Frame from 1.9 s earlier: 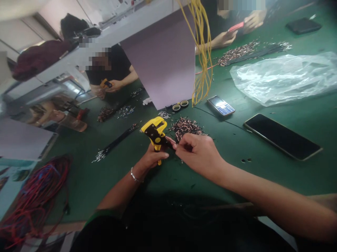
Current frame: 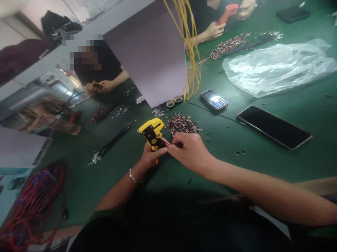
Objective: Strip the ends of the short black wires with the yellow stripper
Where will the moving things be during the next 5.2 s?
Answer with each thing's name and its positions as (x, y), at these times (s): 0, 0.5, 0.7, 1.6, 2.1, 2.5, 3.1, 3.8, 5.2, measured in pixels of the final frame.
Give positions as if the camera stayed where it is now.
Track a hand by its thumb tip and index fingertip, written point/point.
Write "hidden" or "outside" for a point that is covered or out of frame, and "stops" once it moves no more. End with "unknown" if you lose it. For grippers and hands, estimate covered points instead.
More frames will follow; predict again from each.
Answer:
yellow and black wire stripper: (152, 134) (151, 135) (152, 136) (158, 135) (159, 138) (160, 139) (160, 139) (160, 138) (148, 130)
short black wire: (170, 145) (170, 145) (169, 146) (184, 135) (191, 132) (186, 132) (186, 131) (186, 131) (190, 130)
left hand: (169, 150)/(167, 144) (168, 148)/(166, 146) (168, 148)/(166, 147) (163, 159)/(170, 152) (160, 163)/(170, 155) (162, 163)/(171, 155) (165, 162)/(171, 157) (166, 160)/(169, 157) (161, 149)/(162, 145)
right hand: (171, 147)/(178, 152) (171, 147)/(177, 153) (171, 147)/(178, 154) (185, 135)/(183, 140) (189, 131)/(184, 135) stops

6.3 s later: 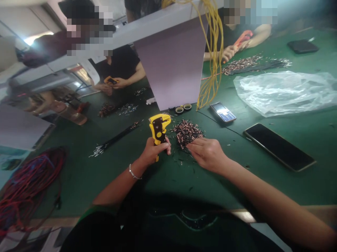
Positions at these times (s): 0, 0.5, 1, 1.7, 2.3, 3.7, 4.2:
yellow and black wire stripper: (159, 130) (156, 127) (161, 132) (168, 136) (170, 137) (169, 141) (167, 138)
short black wire: (194, 144) (191, 147) (195, 143) (193, 148) (186, 152) (184, 154) (181, 152)
left hand: (172, 144)/(170, 143) (168, 143)/(166, 142) (171, 153)/(174, 144) (178, 159)/(180, 149) (182, 159)/(182, 149) (181, 155)/(178, 152) (180, 153)/(175, 154)

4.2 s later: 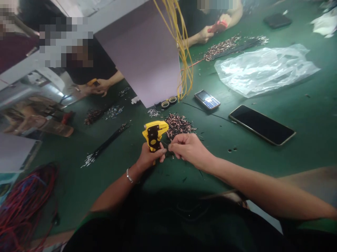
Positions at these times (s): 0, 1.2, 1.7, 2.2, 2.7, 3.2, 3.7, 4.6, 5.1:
yellow and black wire stripper: (154, 136) (160, 139) (160, 140) (160, 140) (159, 140) (157, 137) (147, 131) stops
short black wire: (169, 148) (189, 132) (187, 133) (186, 133) (186, 132) (186, 130) (187, 134) (184, 140) (182, 137)
left hand: (169, 149)/(165, 151) (164, 163)/(171, 157) (167, 162)/(170, 157) (167, 162)/(170, 158) (169, 161)/(168, 159) (169, 156)/(164, 155) (161, 148)/(160, 145) (162, 148)/(160, 144) (161, 155)/(165, 145)
right hand: (172, 149)/(176, 154) (185, 133)/(179, 138) (185, 132)/(179, 138) (184, 133)/(178, 138) (185, 132)/(178, 137) (183, 131)/(179, 134) (183, 134)/(179, 139) (185, 140)/(183, 146) (183, 137)/(185, 145)

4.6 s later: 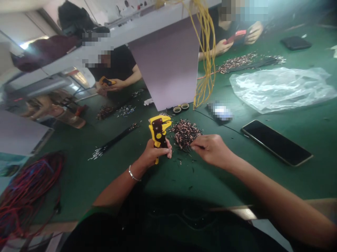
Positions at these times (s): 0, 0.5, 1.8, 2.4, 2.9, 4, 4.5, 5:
yellow and black wire stripper: (160, 132) (160, 133) (166, 140) (168, 143) (168, 144) (166, 137) (161, 135) (165, 140)
short black wire: (193, 146) (193, 143) (193, 162) (193, 162) (193, 163) (183, 155) (187, 151) (195, 140)
left hand: (171, 150)/(169, 147) (170, 157)/(174, 148) (178, 161)/(178, 149) (178, 161)/(179, 151) (181, 158)/(176, 154) (174, 154)/(176, 154) (169, 157)/(171, 152) (167, 167)/(175, 160)
right hand: (194, 146)/(191, 151) (194, 143)/(195, 151) (184, 154)/(184, 159) (182, 153)/(185, 158) (181, 152)/(187, 159) (182, 156)/(184, 164) (186, 154)/(187, 157) (196, 139)/(196, 141)

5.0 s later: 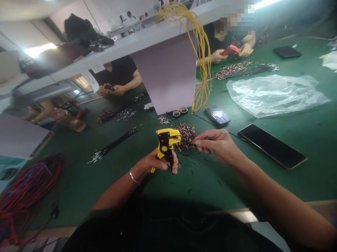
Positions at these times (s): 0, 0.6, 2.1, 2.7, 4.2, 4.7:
yellow and black wire stripper: (166, 143) (167, 144) (169, 147) (170, 146) (158, 133) (159, 135)
short black wire: (195, 143) (195, 144) (194, 145) (196, 145) (188, 156) (188, 156)
left hand: (168, 169)/(176, 163) (168, 170)/(176, 163) (172, 171)/(177, 167) (175, 169)/(174, 166) (170, 152)/(169, 147) (173, 156)/(170, 150)
right hand: (195, 143)/(196, 144) (195, 142)/(196, 143) (195, 144)/(195, 146) (194, 144)/(195, 146) (188, 157)/(190, 161) (187, 157)/(189, 161)

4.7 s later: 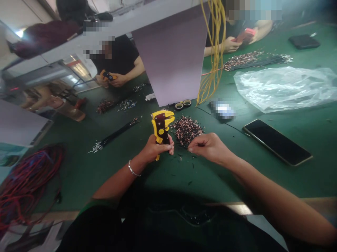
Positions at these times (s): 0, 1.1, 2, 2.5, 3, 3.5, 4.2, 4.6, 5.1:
yellow and black wire stripper: (161, 127) (167, 131) (171, 135) (172, 137) (170, 136) (169, 133) (174, 138) stops
short black wire: (190, 148) (193, 141) (186, 147) (185, 148) (181, 149) (189, 134) (192, 135) stops
left hand: (175, 148)/(172, 142) (177, 156)/(179, 145) (183, 156)/(182, 146) (182, 154)/(179, 148) (181, 150)/(174, 153) (176, 157)/(176, 153) (172, 165)/(180, 160) stops
right hand: (189, 149)/(191, 153) (193, 140)/(196, 147) (189, 147)/(187, 154) (187, 148)/(187, 155) (184, 149)/(186, 155) (191, 135)/(189, 141) (194, 136)/(192, 140) stops

